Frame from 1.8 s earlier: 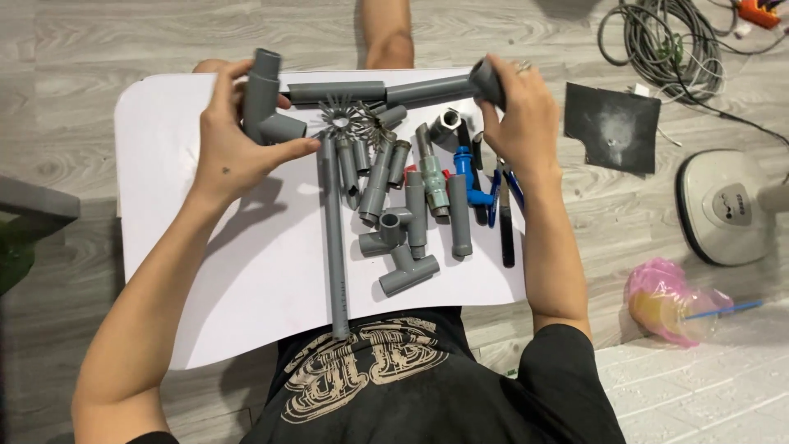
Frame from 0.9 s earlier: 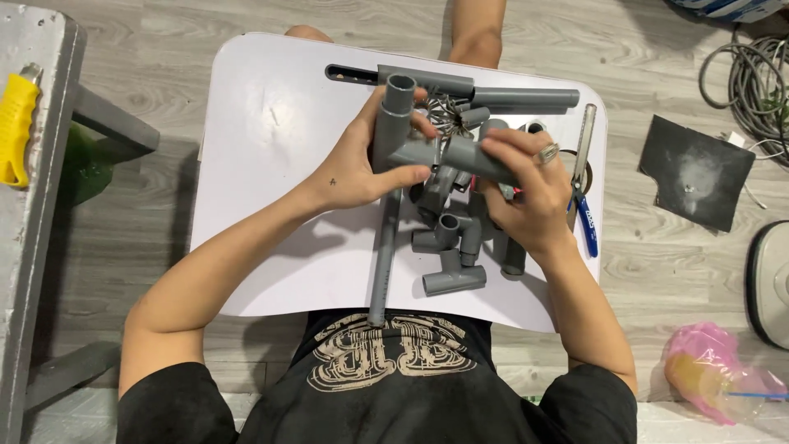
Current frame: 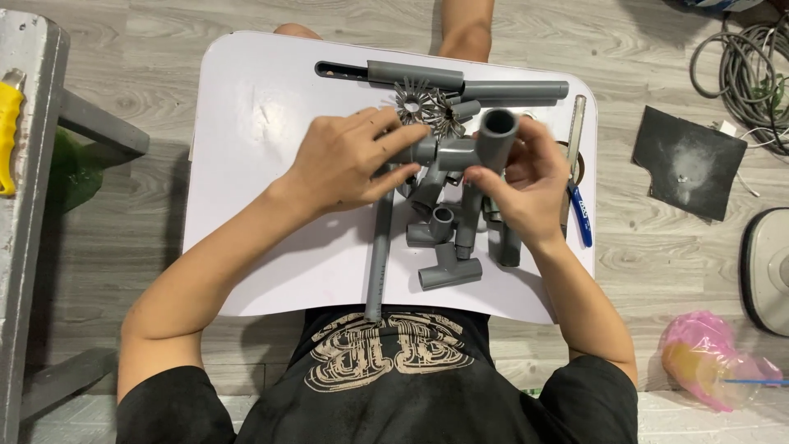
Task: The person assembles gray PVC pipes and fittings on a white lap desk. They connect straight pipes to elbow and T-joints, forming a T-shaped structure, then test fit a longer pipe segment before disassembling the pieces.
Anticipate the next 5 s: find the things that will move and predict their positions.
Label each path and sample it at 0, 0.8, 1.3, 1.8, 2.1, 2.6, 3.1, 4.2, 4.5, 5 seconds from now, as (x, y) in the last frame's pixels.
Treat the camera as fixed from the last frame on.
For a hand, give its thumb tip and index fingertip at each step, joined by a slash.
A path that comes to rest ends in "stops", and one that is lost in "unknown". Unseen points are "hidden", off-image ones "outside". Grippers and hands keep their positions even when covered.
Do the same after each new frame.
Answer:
gray PVC tee with short pipe stub: (409, 152) (402, 167) stops
gray PVC tee fitting: (486, 148) (461, 166) (458, 162) (455, 166) (455, 168) (452, 173) stops
left hand: (418, 163)/(422, 129) (416, 176)/(422, 149) (414, 176)/(420, 150) (415, 176)/(421, 152) (415, 178)/(419, 153) (413, 177)/(425, 149) (415, 175)/(425, 150) (415, 182)/(427, 152) stops
right hand: (463, 169)/(500, 122) (448, 183)/(465, 144) (447, 182)/(463, 143) (444, 186)/(459, 147) (443, 187)/(457, 150) (441, 187)/(457, 154) stops

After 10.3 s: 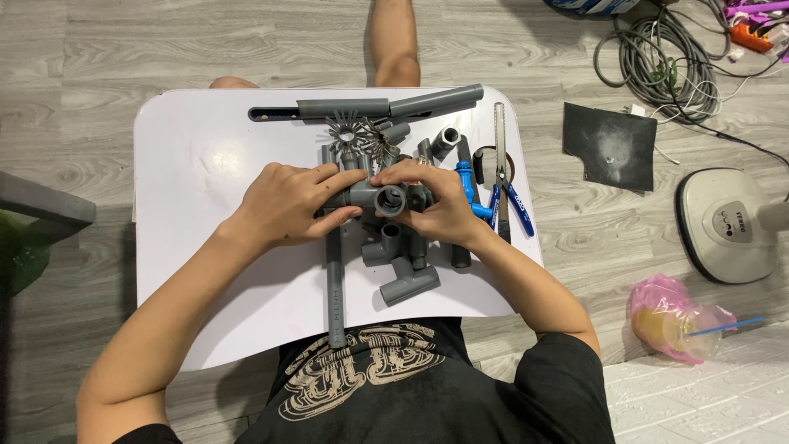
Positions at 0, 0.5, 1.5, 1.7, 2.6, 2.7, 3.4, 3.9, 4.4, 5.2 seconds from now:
gray PVC tee with short pipe stub: (338, 199) (338, 200) (344, 204) (343, 206) (343, 197) (345, 196) (338, 219) stops
gray PVC tee fitting: (383, 200) (383, 201) (392, 213) (393, 217) (422, 198) (429, 189) (424, 206) stops
left hand: (354, 206)/(360, 173) (355, 206)/(359, 174) (359, 212)/(359, 182) (359, 218)/(354, 185) (369, 233)/(367, 166) (366, 219)/(366, 164) (357, 212)/(364, 180) stops
right hand: (378, 208)/(385, 183) (378, 208)/(385, 184) (376, 209)/(376, 191) (373, 213)/(370, 198) (383, 207)/(391, 177) (386, 201)/(397, 170) (375, 222)/(387, 200) (377, 223)/(389, 199) stops

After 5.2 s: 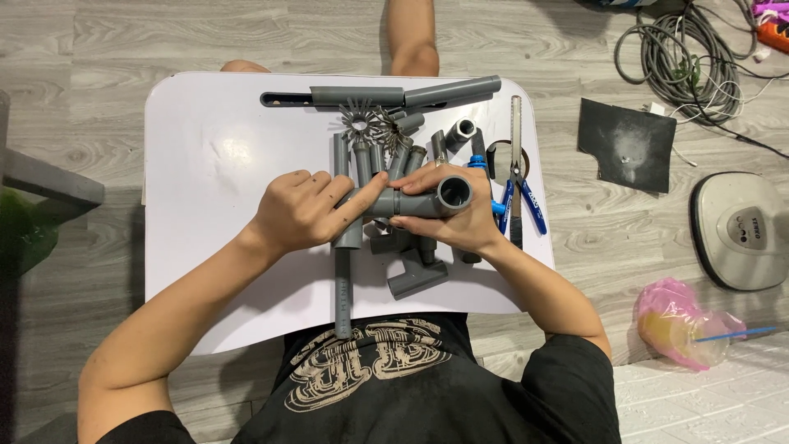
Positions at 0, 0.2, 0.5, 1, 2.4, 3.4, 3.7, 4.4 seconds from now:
left hand: (373, 203)/(381, 173) (376, 203)/(381, 174) (376, 204)/(383, 173) (377, 204)/(382, 172) (370, 188)/(386, 166) (367, 188)/(381, 171) (368, 190)/(381, 171) (372, 197)/(381, 174)

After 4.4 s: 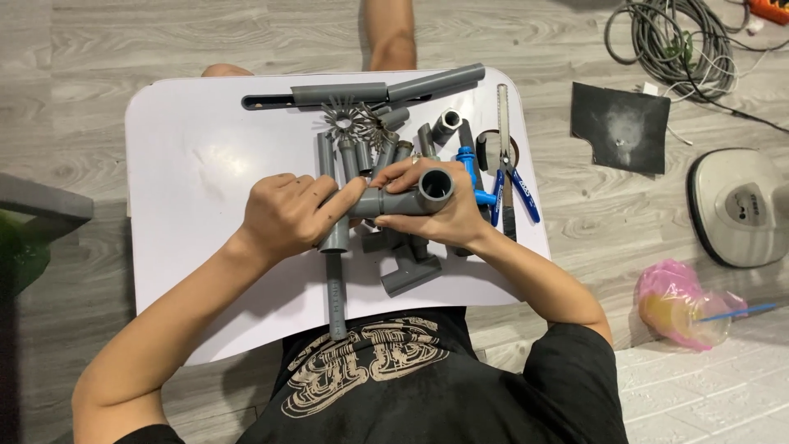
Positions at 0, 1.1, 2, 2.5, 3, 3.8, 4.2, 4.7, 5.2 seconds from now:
gray PVC tee with short pipe stub: (339, 216) (368, 167) (242, 108) (268, 161) (267, 172) (261, 172) (268, 114) (308, 176) (311, 185)
gray PVC tee fitting: (423, 194) (449, 180) (246, 43) (241, 87) (247, 109) (247, 112) (283, 73) (405, 175) (411, 201)
left hand: (356, 197)/(364, 174) (367, 188)/(348, 120) (240, 86)/(256, 92) (262, 127)/(274, 116) (272, 167)/(265, 128) (263, 163)/(243, 119) (269, 134)/(253, 87) (345, 182)/(369, 172) (353, 199)/(374, 188)
right hand: (374, 216)/(387, 192) (401, 187)/(418, 162) (429, 145)/(451, 106) (428, 145)/(445, 110) (418, 140)/(434, 115) (415, 143)/(426, 122) (415, 143)/(427, 118) (378, 207)/(391, 153) (371, 215)/(367, 179)

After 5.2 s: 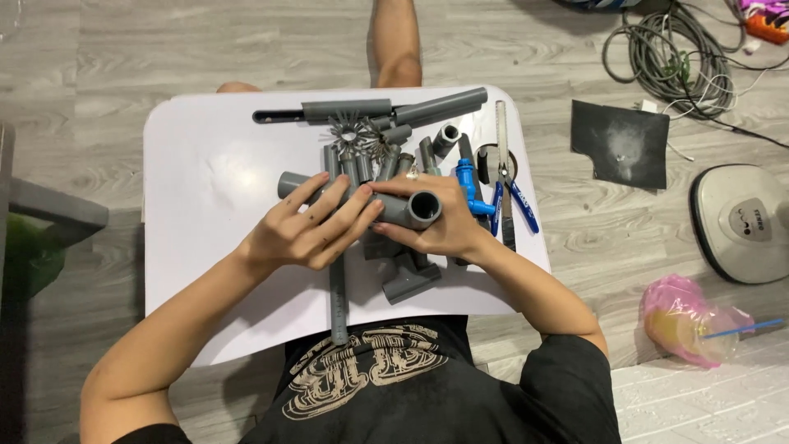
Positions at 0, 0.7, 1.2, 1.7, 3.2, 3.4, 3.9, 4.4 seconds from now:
gray PVC tee with short pipe stub: (320, 194) (319, 193) (319, 193) (320, 193) (323, 193) (317, 187) (296, 162) (315, 171)
gray PVC tee fitting: (415, 210) (422, 209) (420, 210) (421, 209) (422, 208) (416, 203) (327, 91) (307, 82)
left hand: (360, 207)/(379, 197) (355, 213)/(378, 192) (356, 210)/(379, 193) (357, 208)/(379, 194) (360, 204)/(379, 194) (355, 195)/(372, 186) (315, 158)/(297, 110) (306, 160)/(303, 121)
right hand: (377, 223)/(373, 189) (380, 225)/(376, 188) (381, 225)/(378, 190) (383, 225)/(380, 191) (381, 223)/(376, 189) (380, 229)/(377, 177) (409, 188)/(406, 185) (410, 186)/(410, 191)

